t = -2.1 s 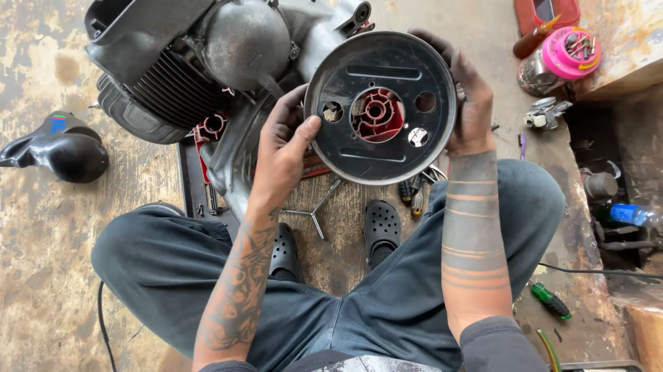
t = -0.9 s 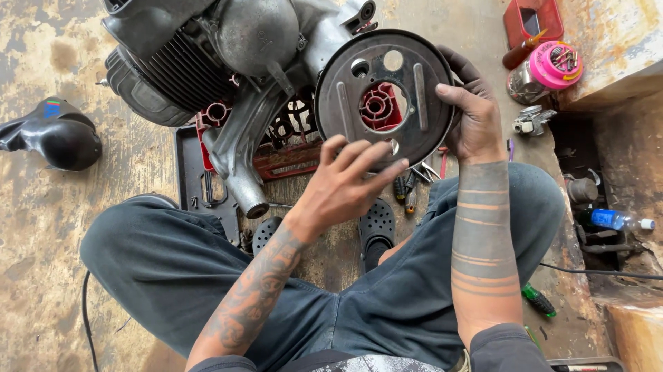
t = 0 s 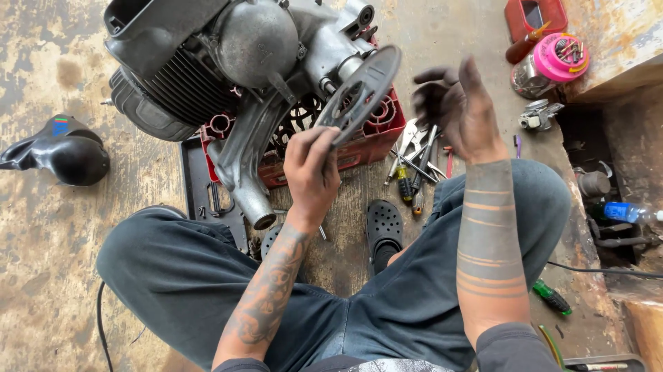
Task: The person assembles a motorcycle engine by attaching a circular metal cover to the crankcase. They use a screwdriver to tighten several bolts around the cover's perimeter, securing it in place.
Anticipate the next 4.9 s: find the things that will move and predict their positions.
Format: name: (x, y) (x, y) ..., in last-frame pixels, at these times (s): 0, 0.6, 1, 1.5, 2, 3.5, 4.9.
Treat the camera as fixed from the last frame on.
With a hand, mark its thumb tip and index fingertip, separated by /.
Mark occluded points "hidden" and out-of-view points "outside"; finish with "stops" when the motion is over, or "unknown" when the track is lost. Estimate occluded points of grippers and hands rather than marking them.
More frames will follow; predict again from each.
round black metal cover plate: (358, 97) (397, 104) (395, 100) (374, 82) (360, 76) (371, 109) (362, 78)
left hand: (334, 143)/(336, 127) (349, 143)/(315, 108) (349, 143)/(342, 112) (350, 136)/(336, 120) (340, 128)/(328, 118) (321, 114)/(323, 78) (326, 124)/(319, 101)
right hand: (474, 65)/(419, 81) (461, 94)/(449, 63) (453, 82)/(448, 59) (419, 65)/(436, 39) (403, 74)/(407, 44) (428, 94)/(439, 39) (396, 82)/(397, 67)

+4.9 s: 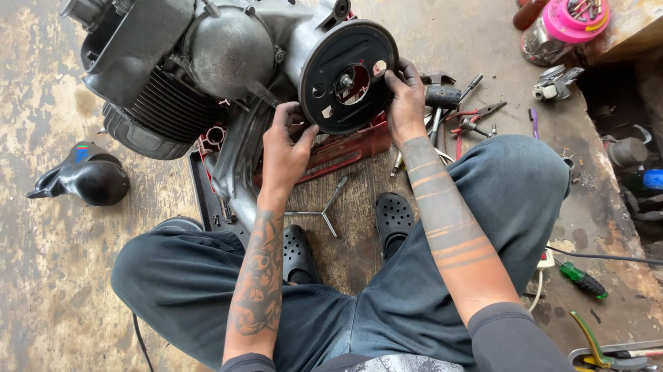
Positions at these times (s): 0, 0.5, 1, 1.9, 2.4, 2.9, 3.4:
round black metal cover plate: (349, 77) (343, 77) (343, 73) (340, 72) (338, 69) (333, 71) (322, 69)
left hand: (315, 131)/(304, 110) (318, 125)/(307, 107) (317, 117)/(305, 101) (317, 102)/(294, 78) (328, 106)/(322, 67) (327, 93)/(318, 63) (324, 137)/(314, 94)
right hand: (387, 75)/(387, 58) (380, 66)/(380, 45) (373, 52)/(379, 37) (363, 51)/(378, 20) (354, 74)/(382, 36) (325, 83)/(381, 43) (309, 85)/(336, 42)

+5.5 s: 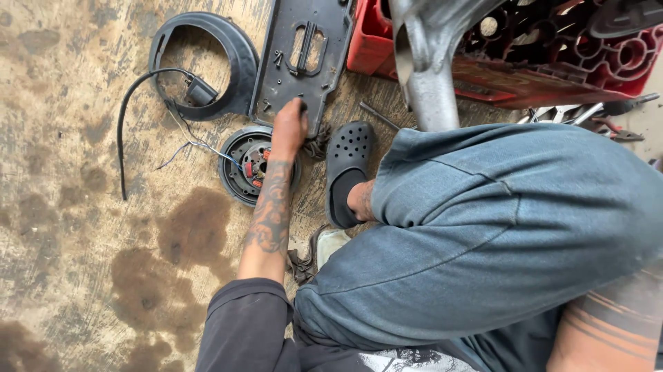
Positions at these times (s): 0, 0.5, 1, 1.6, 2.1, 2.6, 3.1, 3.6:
small screw: (301, 98) (545, 118) outside outside outside outside outside outside
left hand: (305, 114)/(303, 109) (520, 138)/(529, 98) unknown

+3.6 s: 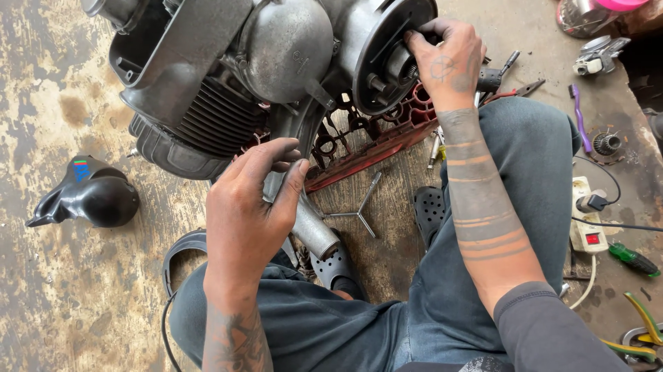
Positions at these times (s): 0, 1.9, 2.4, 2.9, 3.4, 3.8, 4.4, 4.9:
black and orange screwdriver handle: (463, 188) (463, 188) (463, 188) (463, 188) (463, 188) (463, 188) (509, 249) (484, 288)
steel screwdriver shaft: hidden hidden hidden (482, 171) (482, 171) (482, 171) (511, 213) (408, 277)
left hand: (302, 170)/(294, 141) (328, 172)/(325, 148) (416, 174)/(427, 154) (337, 168)/(333, 152) (355, 151)/(356, 135) (368, 151)/(372, 133) (443, 191)/(456, 164) (443, 299)/(466, 272)
right hand: (412, 32)/(418, 29) (456, 127)/(476, 99) outside/(647, 131) (464, 199)/(475, 194) (470, 208)/(478, 200) (452, 210)/(469, 207) (525, 271)/(512, 244) (516, 346)/(507, 282)

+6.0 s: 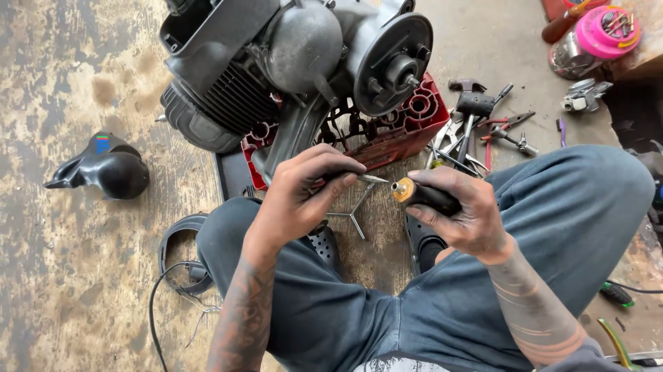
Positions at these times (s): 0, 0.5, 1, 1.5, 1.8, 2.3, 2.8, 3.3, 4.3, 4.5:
black and orange screwdriver handle: (427, 196) (441, 186) (447, 173) (454, 180) (452, 187) (438, 162) (485, 109) (485, 97) (486, 94) (485, 90)
steel screwdriver shaft: (362, 177) (392, 164) (404, 139) (419, 143) (419, 136) (411, 113) (437, 69) (432, 60) stops
left hand: (355, 178)/(363, 171) (383, 164)/(391, 157) (405, 121)/(417, 130) (419, 126)/(437, 140) (419, 121)/(435, 137) (408, 99)/(428, 111) (446, 81)/(445, 65) (444, 71)/(443, 57) (456, 73)/(447, 61) (460, 70)/(463, 61)
right hand: (406, 208)/(409, 177) (424, 191)/(426, 167) (421, 187)/(431, 155) (441, 179)/(440, 160) (450, 166)/(436, 165) (431, 186)/(437, 149) (477, 122)/(495, 96) (480, 103)/(495, 79) (491, 89)/(517, 66) (520, 69)/(511, 62)

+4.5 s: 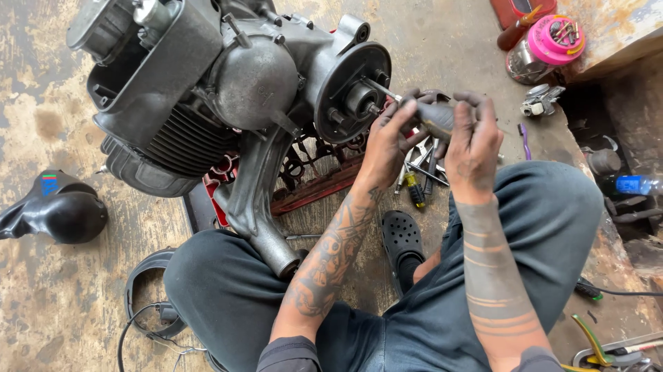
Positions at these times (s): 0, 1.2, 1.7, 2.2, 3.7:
black and orange screwdriver handle: (439, 117) (430, 117) (430, 116) (434, 120) (431, 129)
right hand: (467, 101)/(459, 91) (436, 108)/(451, 91) (423, 137)/(434, 101) (439, 131)/(435, 116) (421, 139)/(441, 95)

